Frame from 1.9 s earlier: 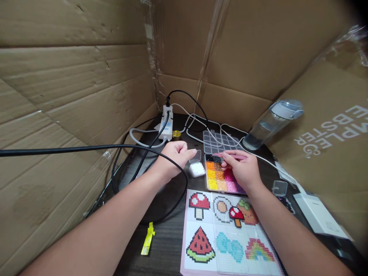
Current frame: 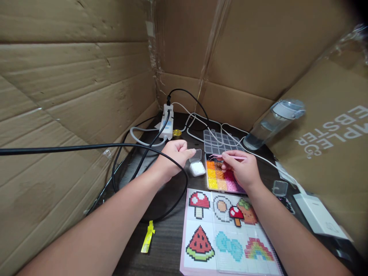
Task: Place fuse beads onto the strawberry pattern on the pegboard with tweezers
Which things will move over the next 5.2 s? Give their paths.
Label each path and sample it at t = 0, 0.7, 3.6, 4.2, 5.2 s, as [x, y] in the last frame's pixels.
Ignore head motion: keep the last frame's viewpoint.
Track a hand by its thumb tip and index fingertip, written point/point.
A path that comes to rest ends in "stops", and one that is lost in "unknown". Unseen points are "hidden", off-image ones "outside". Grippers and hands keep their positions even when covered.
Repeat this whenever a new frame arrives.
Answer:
pink tweezers: [228, 156] [229, 157] [321, 197] [285, 190] [301, 201]
left hand: [197, 150]/[180, 154] [197, 150]/[180, 154] [247, 193]/[235, 206] [245, 208]/[228, 211] [239, 236]/[221, 227]
right hand: [222, 154]/[220, 156] [222, 154]/[221, 157] [339, 193]/[295, 183] [275, 183]/[262, 182] [280, 203]/[283, 205]

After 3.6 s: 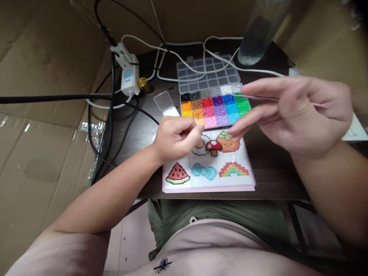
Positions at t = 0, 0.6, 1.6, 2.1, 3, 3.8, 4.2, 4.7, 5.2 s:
pink tweezers: [276, 100] [245, 109] [263, 116] [249, 137] stops
left hand: [202, 127]/[191, 143] [199, 143]/[175, 150] [203, 166]/[186, 163] [202, 167]/[187, 164] [202, 171]/[190, 165] [203, 169]/[190, 165] [203, 169]/[190, 164] [203, 169]/[189, 164] [198, 146]/[188, 150]
right hand: [294, 77]/[252, 93] [229, 103]/[222, 108] [236, 127]/[242, 128] [238, 142]/[234, 140] [233, 141]/[227, 141] stops

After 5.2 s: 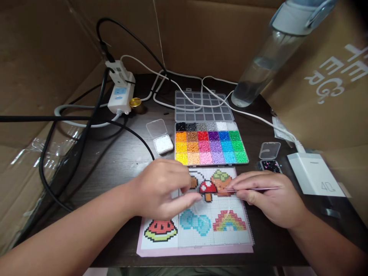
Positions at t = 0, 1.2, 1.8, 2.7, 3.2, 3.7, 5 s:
pink tweezers: [252, 189] [246, 189] [248, 187] [249, 171] [209, 122] [198, 121] [198, 116]
left hand: [197, 195]/[184, 199] [196, 172]/[182, 123] [194, 172]/[185, 120] [191, 170]/[185, 122] [190, 172]/[181, 119] [190, 172]/[182, 120] [190, 172]/[182, 125]
right hand: [234, 190]/[229, 190] [234, 190]/[229, 193] [235, 188]/[229, 191] [235, 171]/[228, 173] [195, 121]/[194, 123] [184, 118]/[185, 122] [186, 108]/[186, 118]

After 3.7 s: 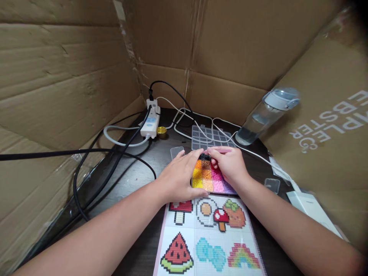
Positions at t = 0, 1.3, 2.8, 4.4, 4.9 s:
pink tweezers: [217, 153] [220, 149] [265, 229] [335, 236] [322, 207]
small clear box of white beads: [177, 153] [177, 153] [177, 153] [168, 150] [162, 146]
left hand: [208, 196]/[204, 150] [208, 197]/[202, 153] [210, 208]/[214, 162] [196, 191]/[198, 155] [190, 185]/[191, 151]
right hand: [207, 148]/[205, 151] [212, 142]/[208, 148] [254, 227]/[247, 224] [325, 231]/[321, 210] [269, 205]/[302, 190]

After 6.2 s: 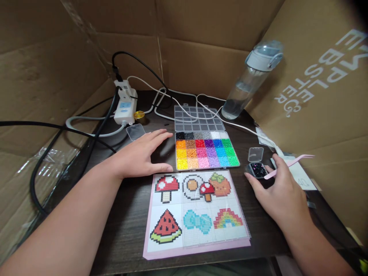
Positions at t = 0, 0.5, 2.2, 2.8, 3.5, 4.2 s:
pink tweezers: [287, 165] [308, 176] [287, 173] [288, 174] stops
right hand: [248, 174]/[273, 155] [304, 173]/[310, 157] [277, 170]/[274, 165] unknown

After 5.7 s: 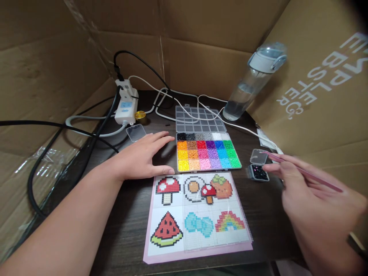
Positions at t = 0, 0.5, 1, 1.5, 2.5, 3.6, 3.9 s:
pink tweezers: [302, 172] [252, 169] [256, 169] [254, 177] [250, 176] stops
right hand: [282, 160]/[275, 155] [241, 166]/[236, 164] [245, 166]/[238, 170] [243, 173]/[236, 172] [242, 171]/[235, 177] [240, 172]/[233, 172] [240, 172]/[233, 171]

